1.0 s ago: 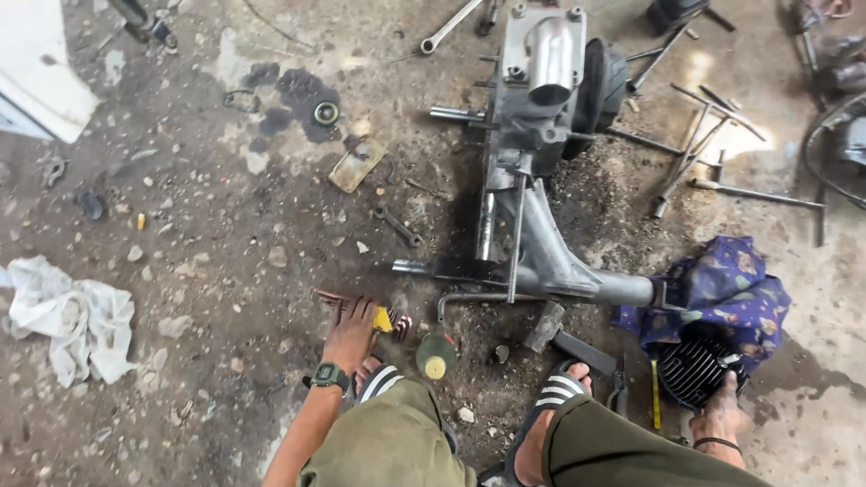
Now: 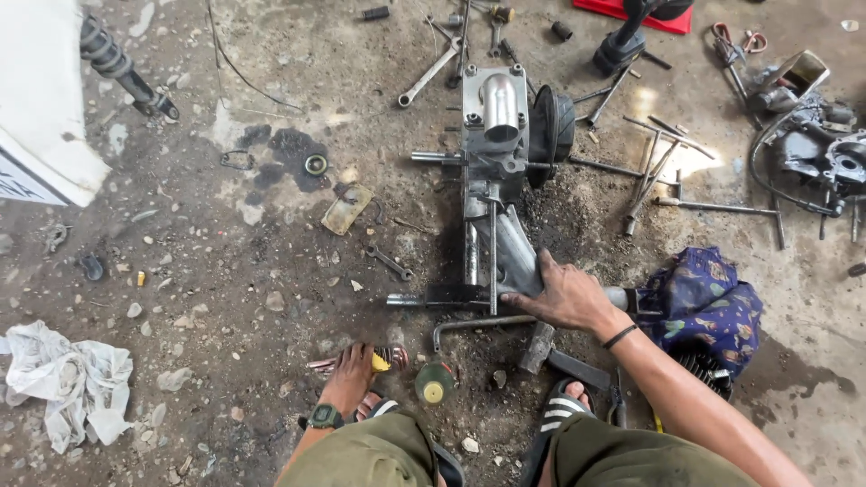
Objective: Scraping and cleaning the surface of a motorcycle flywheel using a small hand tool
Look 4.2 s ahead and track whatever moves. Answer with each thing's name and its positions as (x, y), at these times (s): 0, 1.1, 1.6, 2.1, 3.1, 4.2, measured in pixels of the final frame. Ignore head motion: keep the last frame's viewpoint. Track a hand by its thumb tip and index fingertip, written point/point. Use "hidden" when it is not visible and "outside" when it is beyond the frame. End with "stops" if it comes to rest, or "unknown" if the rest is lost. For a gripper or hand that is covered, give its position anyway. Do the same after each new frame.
hex key set with yellow holder: (372, 360) hidden outside (233, 453) (445, 307) (473, 292)
right hand: (512, 296)/(542, 282) (571, 275)/(575, 234) (555, 231)/(573, 149) (562, 220)/(577, 139) (581, 236)/(576, 183) (528, 263)/(512, 253)

